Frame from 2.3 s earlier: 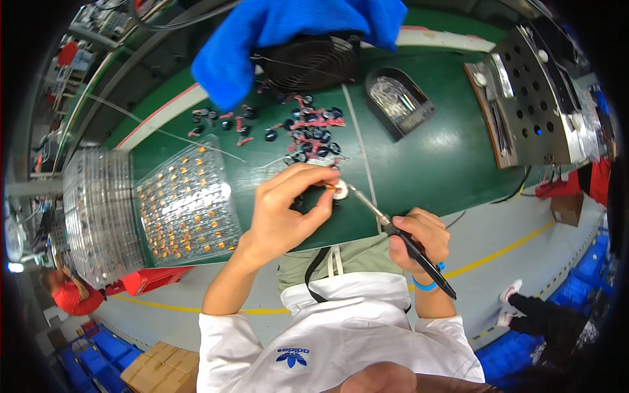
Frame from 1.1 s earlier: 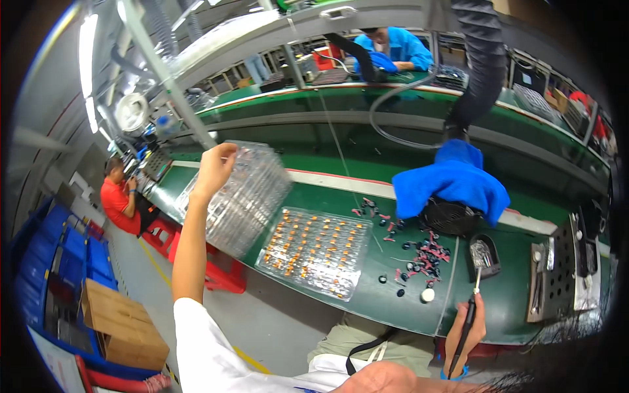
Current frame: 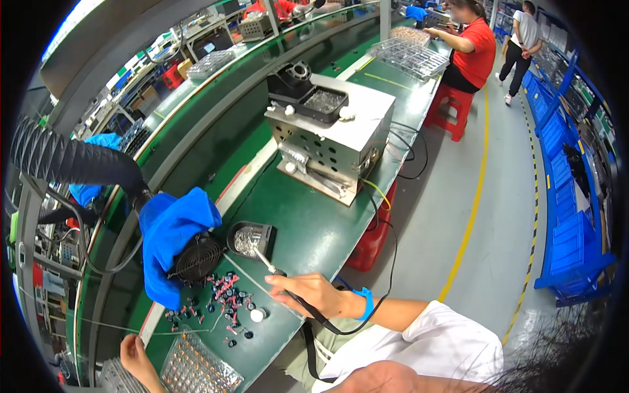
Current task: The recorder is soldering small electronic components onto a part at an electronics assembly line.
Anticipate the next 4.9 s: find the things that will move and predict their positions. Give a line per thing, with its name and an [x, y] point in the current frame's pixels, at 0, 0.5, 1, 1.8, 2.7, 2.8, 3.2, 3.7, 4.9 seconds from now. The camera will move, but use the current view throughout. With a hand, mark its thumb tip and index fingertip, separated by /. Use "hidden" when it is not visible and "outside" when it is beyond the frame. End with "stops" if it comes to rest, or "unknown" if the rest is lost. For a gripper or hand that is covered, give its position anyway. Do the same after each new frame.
soldering iron with black handle: [289, 289] [293, 291] [288, 298] [287, 296] [316, 307] [317, 308] [311, 316] stops
small black part with red wires: [138, 335] [252, 316] [260, 315] [260, 321] stops
small orange component: hidden hidden hidden [170, 376] [246, 312] [250, 312] [257, 311] stops
left hand: [136, 338]/[132, 334] [254, 325]/[248, 325] [274, 323]/[265, 321] [175, 381]/[168, 375] [249, 316]/[240, 305] [253, 315]/[241, 303] [263, 315]/[247, 300] stops
right hand: [280, 297]/[269, 276] [282, 300]/[273, 296] [288, 309]/[282, 311] [281, 307]/[267, 305] [307, 316]/[304, 295] [306, 317]/[305, 298] [302, 323]/[303, 307] stops

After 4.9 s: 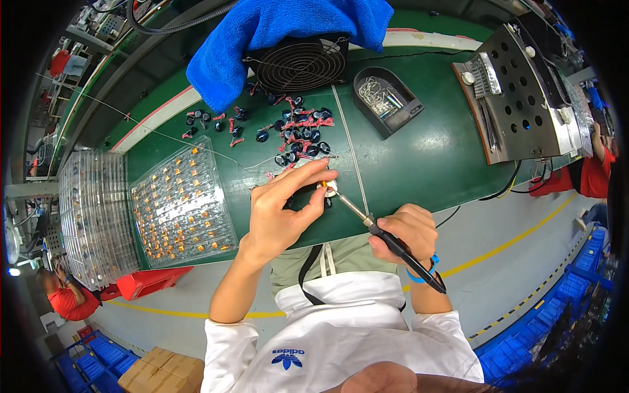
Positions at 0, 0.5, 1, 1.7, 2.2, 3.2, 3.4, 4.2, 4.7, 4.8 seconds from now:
soldering iron with black handle: [385, 237] [384, 237] [390, 235] [400, 183] [397, 197] [397, 208] [395, 206] [367, 197] [377, 199] [377, 199]
small black part with red wires: [328, 197] [328, 197] [328, 197] [72, 195] hidden hidden hidden hidden hidden hidden
small orange component: [324, 184] [324, 184] [324, 184] [74, 188] hidden hidden hidden hidden hidden hidden
small black part with red wires: hidden hidden hidden hidden hidden [155, 96] [152, 118] [327, 192] [322, 198] [323, 198]
left hand: [320, 189]/[322, 158] [320, 189]/[323, 158] [321, 189]/[323, 159] [78, 198]/[72, 187] [72, 147]/[73, 139] [151, 97]/[152, 90] [148, 127]/[148, 118] [318, 210]/[321, 198] [136, 203]/[132, 191] [135, 201]/[131, 187]
right hand: [367, 235]/[384, 222] [365, 235]/[381, 222] [371, 234]/[387, 219] [387, 185]/[397, 160] [377, 197]/[391, 172] [370, 204]/[388, 182] [366, 205]/[386, 183] [345, 210]/[346, 202] [348, 200]/[348, 193] [347, 202]/[348, 193]

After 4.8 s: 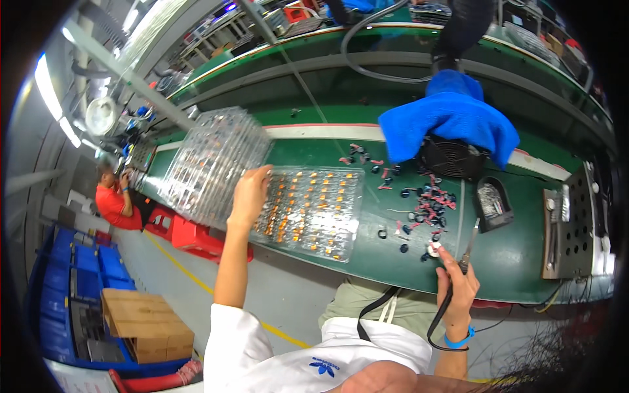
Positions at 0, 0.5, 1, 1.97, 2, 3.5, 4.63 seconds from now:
soldering iron with black handle: [461, 271] [442, 262] [470, 290] [460, 301] [459, 302] [470, 296] [457, 296]
small orange component: hidden [262, 167] [407, 246] [428, 241] [428, 241] [430, 246] hidden
left hand: [264, 179]/[267, 167] [264, 171]/[261, 162] [400, 249]/[407, 240] [423, 239]/[425, 233] [423, 240]/[425, 234] [425, 249]/[430, 240] unknown
right hand: [439, 266]/[447, 258] [423, 265]/[436, 250] [447, 295]/[468, 268] [449, 300]/[463, 285] [449, 297]/[462, 286] [457, 299]/[474, 284] [442, 295]/[460, 287]

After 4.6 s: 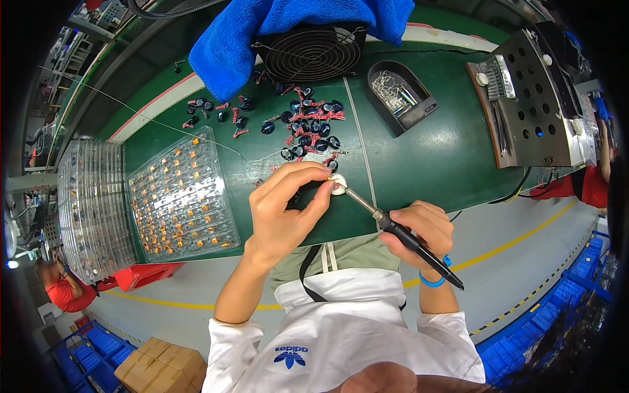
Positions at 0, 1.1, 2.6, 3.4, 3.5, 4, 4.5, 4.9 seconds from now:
soldering iron with black handle: [395, 229] [398, 230] [432, 159] [429, 178] [428, 179] [417, 182] [412, 182] [411, 179]
small black part with red wires: hidden [333, 188] [171, 234] hidden hidden hidden hidden hidden
small orange component: hidden [329, 181] [180, 217] hidden hidden hidden hidden hidden
right hand: [375, 235]/[395, 215] [378, 236]/[397, 215] [421, 159]/[430, 132] [415, 179]/[432, 153] [413, 184]/[432, 157] [397, 184]/[422, 163] [390, 183]/[418, 160] [398, 179]/[417, 159]

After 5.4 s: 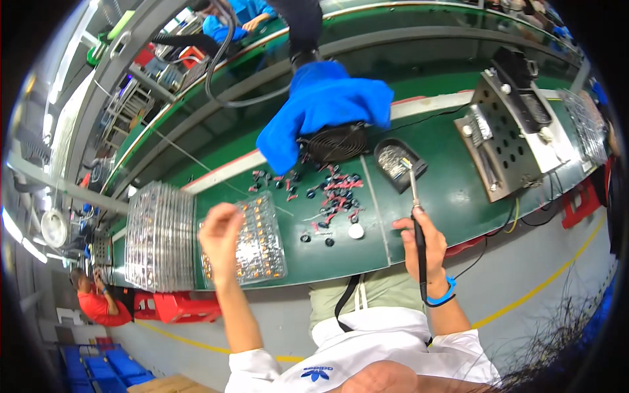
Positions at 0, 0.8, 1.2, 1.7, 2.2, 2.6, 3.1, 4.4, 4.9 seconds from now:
soldering iron with black handle: [419, 226] [400, 230] [387, 237] [394, 231] [396, 230] [401, 233] [408, 263] [399, 267] [403, 266]
small black part with red wires: [239, 212] [348, 231] [356, 237] stops
small orange component: hidden hidden hidden hidden [277, 273] [298, 254] [340, 224] [352, 227] [352, 230]
left hand: [241, 213]/[236, 206] [344, 239]/[339, 232] [353, 244]/[350, 239] [250, 269]/[249, 262] [279, 279]/[275, 277] [297, 259]/[288, 252] [336, 231]/[332, 214] [351, 230]/[352, 217] [351, 236]/[351, 221]
right hand: [402, 231]/[413, 207] [383, 238]/[382, 228] [374, 251]/[369, 244] [379, 241]/[377, 229] [382, 242]/[381, 227] [382, 245]/[378, 233] [399, 280]/[405, 245] [386, 269]/[395, 254] [394, 265]/[402, 255]

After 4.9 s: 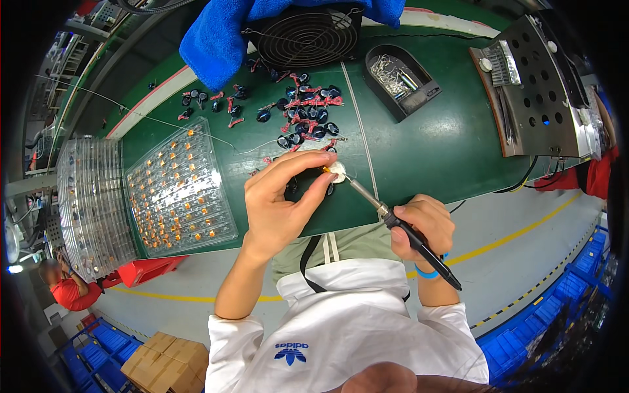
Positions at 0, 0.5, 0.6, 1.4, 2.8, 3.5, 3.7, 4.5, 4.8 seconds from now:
soldering iron with black handle: [399, 226] [395, 225] [395, 225] [406, 221] [414, 177] [409, 190] [413, 187] [381, 184] [387, 184]
small black part with red wires: hidden hidden hidden hidden hidden [148, 89] [166, 148] [338, 182] [336, 182]
right hand: [387, 223]/[398, 209] [379, 225]/[393, 209] [379, 224]/[392, 209] [397, 231]/[409, 204] [399, 187]/[410, 152] [389, 184]/[401, 158] [387, 191]/[389, 174] [362, 184]/[355, 180] [361, 185]/[354, 176]

